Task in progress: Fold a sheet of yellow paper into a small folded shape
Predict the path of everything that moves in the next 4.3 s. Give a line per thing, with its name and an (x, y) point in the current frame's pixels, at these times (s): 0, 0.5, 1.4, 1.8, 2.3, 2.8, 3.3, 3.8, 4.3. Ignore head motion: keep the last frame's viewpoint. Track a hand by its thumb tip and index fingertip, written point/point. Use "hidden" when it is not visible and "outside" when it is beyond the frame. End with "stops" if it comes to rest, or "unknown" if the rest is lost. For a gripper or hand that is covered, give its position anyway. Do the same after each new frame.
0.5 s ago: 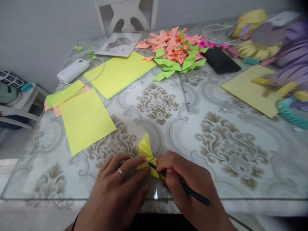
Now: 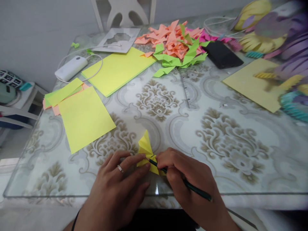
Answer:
folded yellow paper: (149, 154) (147, 156) (147, 156) (148, 158) (148, 157) (149, 156) (148, 155) (148, 159) (146, 164)
dark green pen: (181, 180) (186, 184) (185, 185) (187, 186) (185, 185) (188, 187) (183, 187) (182, 178) (173, 174)
left hand: (142, 178)/(151, 167) (143, 180)/(153, 172) (142, 182)/(152, 172) (142, 181)/(153, 173) (142, 181)/(153, 173) (141, 180)/(152, 172) (142, 182)/(150, 173) (142, 182)/(150, 176) (140, 182)/(148, 177)
right hand: (167, 164)/(160, 173) (172, 166)/(164, 176) (171, 166)/(163, 179) (173, 166)/(165, 182) (170, 167)/(164, 181) (171, 168)/(163, 180) (166, 168)/(161, 182) (170, 163)/(163, 177) (164, 163)/(158, 175)

